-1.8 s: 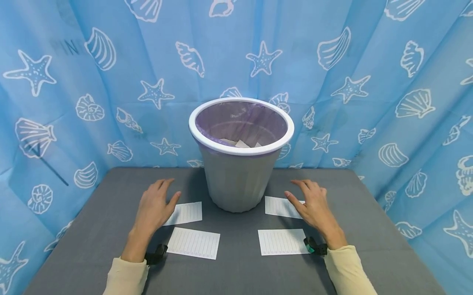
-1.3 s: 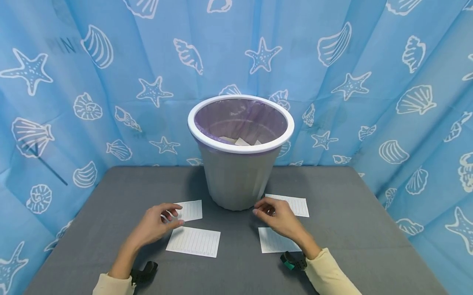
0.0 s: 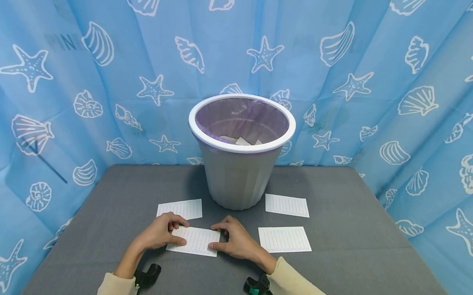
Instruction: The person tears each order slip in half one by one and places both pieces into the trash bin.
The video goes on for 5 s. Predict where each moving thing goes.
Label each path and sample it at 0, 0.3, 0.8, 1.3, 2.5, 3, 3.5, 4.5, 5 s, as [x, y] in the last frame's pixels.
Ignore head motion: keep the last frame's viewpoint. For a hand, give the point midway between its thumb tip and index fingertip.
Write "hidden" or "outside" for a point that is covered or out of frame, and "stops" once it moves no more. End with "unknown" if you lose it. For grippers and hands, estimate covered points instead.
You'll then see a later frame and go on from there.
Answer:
white lined order slip: [194, 241] [195, 240] [196, 243] [200, 246] [231, 204] [231, 203] [232, 203] [237, 206] [238, 206]
left hand: [192, 236] [193, 236] [194, 236] [200, 233] [226, 197] [226, 194] [233, 192] [242, 195] [243, 195]
right hand: [215, 237] [214, 238] [216, 238] [218, 236] [246, 195] [246, 195] [249, 194] [245, 196] [245, 196]

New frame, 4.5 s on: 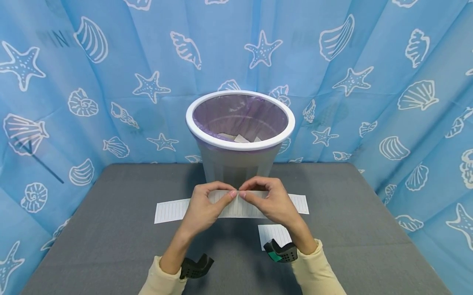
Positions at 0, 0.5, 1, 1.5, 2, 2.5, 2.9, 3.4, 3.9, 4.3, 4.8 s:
white lined order slip: [236, 205] [237, 205] [237, 205] [237, 205] [237, 206] [237, 206] [235, 207] [231, 203] [224, 200] [221, 202] [202, 187]
torn half of lined slip: hidden hidden hidden hidden hidden hidden hidden hidden [252, 187] [263, 193] [279, 187]
left hand: [241, 194] [242, 193] [242, 193] [243, 193] [243, 194] [242, 192] [240, 190] [234, 187] [229, 186] [227, 184] [206, 168]
right hand: [244, 194] [244, 194] [244, 195] [244, 194] [244, 195] [244, 194] [243, 193] [251, 187] [261, 182] [267, 180] [284, 171]

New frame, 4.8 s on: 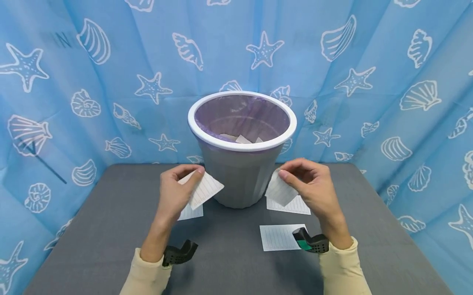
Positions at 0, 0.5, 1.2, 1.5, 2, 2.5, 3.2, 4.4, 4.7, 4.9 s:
white lined order slip: [204, 188] [173, 133] [224, 101] [228, 96] hidden hidden hidden hidden hidden hidden
torn half of lined slip: [281, 188] [318, 133] [267, 98] [262, 95] hidden hidden hidden hidden hidden hidden
left hand: [208, 169] [180, 110] [232, 79] [238, 76] [239, 83] [231, 98] [226, 147] [267, 215] [272, 224] [272, 228]
right hand: [286, 172] [321, 112] [273, 80] [265, 79] [263, 88] [275, 99] [293, 147] [294, 199] [290, 212] [290, 221]

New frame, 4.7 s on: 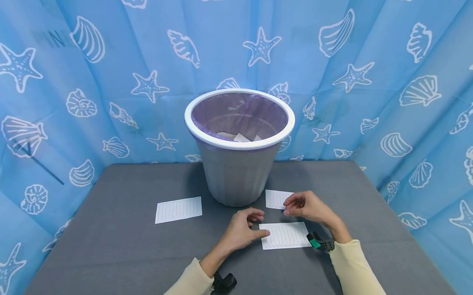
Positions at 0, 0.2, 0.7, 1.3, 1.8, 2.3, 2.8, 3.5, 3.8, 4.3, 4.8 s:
white lined order slip: [285, 235] [285, 235] [284, 236] [280, 238] [264, 228] [250, 213] [245, 200] [241, 205] [241, 206] [240, 207] [237, 210]
left hand: [271, 223] [271, 226] [270, 231] [268, 233] [263, 218] [251, 204] [243, 194] stops
right hand: [289, 210] [289, 219] [287, 227] [282, 226] [269, 218] [262, 206] [254, 193] [248, 195] [247, 195] [246, 197] [244, 198]

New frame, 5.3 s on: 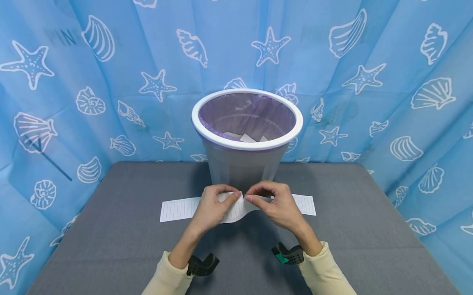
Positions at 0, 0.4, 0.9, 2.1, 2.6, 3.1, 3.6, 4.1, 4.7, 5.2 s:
white lined order slip: [240, 208] [239, 208] [230, 204] [226, 202] [215, 187] [209, 135] [227, 99] [231, 86] [235, 96] hidden
torn half of lined slip: hidden hidden hidden [270, 202] [290, 182] [314, 141] [293, 106] [277, 93] [269, 95] hidden
left hand: [245, 194] [243, 192] [234, 187] [232, 186] [224, 169] [218, 113] [235, 76] [240, 66] [245, 74] [240, 85]
right hand: [251, 198] [252, 197] [256, 194] [271, 189] [294, 168] [319, 120] [295, 83] [276, 72] [271, 77] [272, 90]

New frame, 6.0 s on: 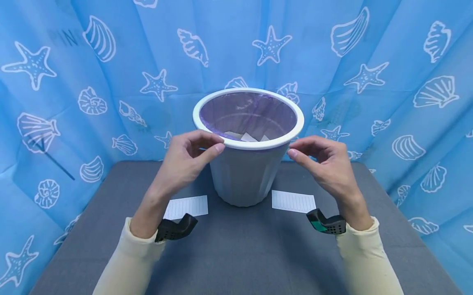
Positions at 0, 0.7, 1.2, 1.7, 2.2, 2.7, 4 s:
white lined order slip: [186, 206] [186, 206] [186, 206] [186, 206] [184, 206] [185, 206] [218, 219]
left hand: [228, 146] [231, 184] [228, 188] [199, 189] [182, 204] [182, 209] [222, 216]
right hand: [295, 152] [288, 183] [282, 189] [268, 197] [249, 208] [234, 220] [234, 212]

